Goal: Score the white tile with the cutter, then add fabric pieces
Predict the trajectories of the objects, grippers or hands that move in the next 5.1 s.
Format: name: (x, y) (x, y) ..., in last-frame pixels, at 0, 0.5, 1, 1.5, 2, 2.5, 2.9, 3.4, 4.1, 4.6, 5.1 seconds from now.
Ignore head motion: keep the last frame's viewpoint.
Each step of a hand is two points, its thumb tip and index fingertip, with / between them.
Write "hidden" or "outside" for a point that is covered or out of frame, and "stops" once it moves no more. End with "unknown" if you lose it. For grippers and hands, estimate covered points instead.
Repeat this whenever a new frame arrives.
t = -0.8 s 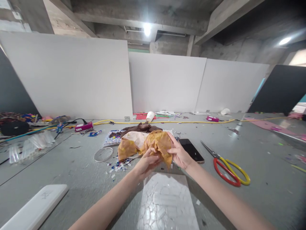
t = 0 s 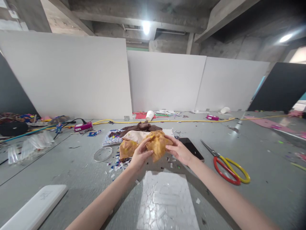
mustard-yellow cloth with cream reverse: (149, 144) (151, 141) (151, 143) (151, 143) (151, 142) (151, 141) (150, 143) (150, 139) (149, 149) (137, 146) (128, 190)
left hand: (155, 151)/(153, 138) (153, 149)/(146, 134) (155, 153)/(155, 142) (153, 151)/(146, 134) (153, 151)/(148, 136) (154, 154)/(155, 144) (159, 155)/(156, 142) (158, 148)/(158, 141) (148, 160)/(151, 157) (126, 142)/(131, 141) (130, 165)/(136, 156)
right hand: (167, 147)/(165, 135) (167, 145)/(170, 129) (166, 145)/(166, 133) (166, 147)/(166, 133) (167, 146)/(167, 132) (166, 149)/(166, 133) (163, 148)/(163, 140) (165, 139)/(164, 131) (167, 154)/(150, 153) (162, 141)/(159, 143) (162, 168)/(163, 165)

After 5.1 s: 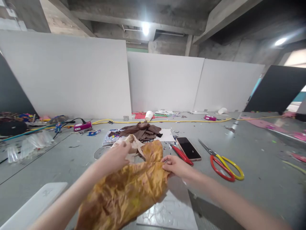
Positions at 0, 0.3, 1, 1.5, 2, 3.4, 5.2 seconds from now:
mustard-yellow cloth with cream reverse: (128, 187) (124, 178) (121, 183) (119, 187) (123, 193) (126, 205) (150, 199)
white square tile: (171, 206) (171, 206) (166, 191) (154, 168) stops
left hand: (131, 162)/(136, 155) (158, 181)/(159, 170) unknown
right hand: (160, 166)/(161, 163) (170, 181)/(167, 172) (169, 195)/(165, 170) (143, 173)/(143, 171) outside/(178, 228) (166, 206)/(160, 203) (183, 190)/(166, 159)

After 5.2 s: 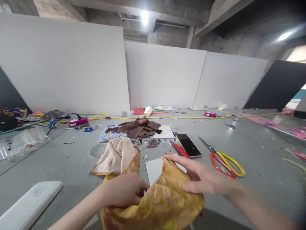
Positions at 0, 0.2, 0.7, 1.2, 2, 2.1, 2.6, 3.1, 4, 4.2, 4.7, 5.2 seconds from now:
mustard-yellow cloth with cream reverse: (148, 201) (148, 201) (170, 200) (157, 200) (162, 201) (164, 201) (146, 202) (146, 202) (146, 202) (146, 202) (157, 203) (157, 199)
right hand: (184, 191)/(166, 158) (183, 181)/(168, 148) (190, 177)/(173, 151) (173, 176)/(164, 158) (171, 176)/(164, 163) (171, 175)/(164, 162) (182, 187)/(176, 184) (181, 185)/(169, 174) (178, 179)/(179, 181) (183, 183)/(183, 183) (172, 173)/(173, 176) (178, 158)/(177, 159)

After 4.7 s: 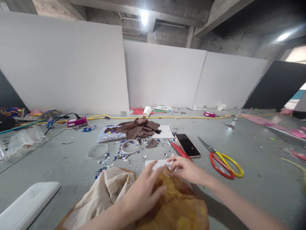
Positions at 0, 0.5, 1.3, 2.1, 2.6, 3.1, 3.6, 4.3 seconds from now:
mustard-yellow cloth with cream reverse: (155, 204) (155, 200) (153, 198) (150, 193) (149, 195) stops
red and yellow handled scissors: (220, 159) (220, 159) hidden (199, 159) (197, 161) (197, 162) (197, 162) (194, 163)
left hand: (163, 190)/(167, 172) (166, 173)/(171, 170) (163, 171)/(167, 159) (157, 158)/(160, 147) (157, 162)/(163, 153) stops
right hand: (171, 174)/(172, 176) (177, 159)/(176, 160) unknown

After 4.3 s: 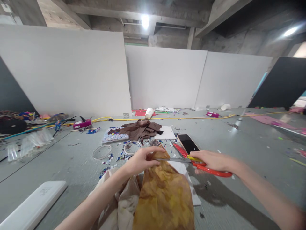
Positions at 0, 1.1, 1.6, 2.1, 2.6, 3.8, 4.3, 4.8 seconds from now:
mustard-yellow cloth with cream reverse: (151, 195) (150, 197) (150, 198) (150, 197) (150, 197) (150, 201) stops
red and yellow handled scissors: (195, 163) (193, 164) (193, 166) (201, 161) (213, 149) (197, 168) (196, 168) (224, 148)
small yellow fabric piece: hidden (163, 155) (163, 155) (160, 152) (158, 147) (162, 150) (163, 151) (152, 148)
left hand: (159, 163)/(165, 153) (160, 165)/(167, 154) (159, 165)/(167, 153) (158, 163)/(163, 148) (157, 159)/(161, 142) (157, 166)/(165, 146) (157, 167)/(165, 147) (150, 159)/(158, 151)
right hand: (194, 171)/(197, 166) (191, 173)/(196, 169) (189, 174)/(194, 171) (197, 167)/(203, 168) (209, 155)/(203, 154) (194, 178)/(195, 172) (193, 175)/(196, 173) (214, 147)/(223, 153)

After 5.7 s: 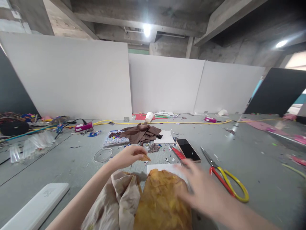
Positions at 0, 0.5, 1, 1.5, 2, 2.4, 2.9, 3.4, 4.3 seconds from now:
mustard-yellow cloth with cream reverse: (148, 201) (138, 187) (154, 130) stops
white square tile: (165, 168) (165, 168) (165, 168) (165, 185) (162, 183) (166, 184) (163, 204) (161, 137) (162, 194)
small yellow fabric piece: (145, 158) (121, 128) (145, 152) (175, 181) (172, 189) (170, 195) (130, 137) (132, 136) (143, 146)
left hand: (145, 156)/(147, 157) (118, 128)/(121, 126) (143, 152)/(147, 151) (180, 206)/(179, 182) (146, 174)/(138, 161) (163, 221)/(172, 195) (133, 142)/(132, 134) (133, 140)/(132, 133) (144, 149)/(145, 144)
right hand: (181, 190)/(176, 174) (156, 142)/(146, 143) (159, 125)/(157, 115) (172, 169)/(167, 164) (172, 182)/(170, 170) (172, 183)/(171, 162) (173, 188)/(169, 179) (170, 132)/(168, 127) (169, 167)/(163, 169)

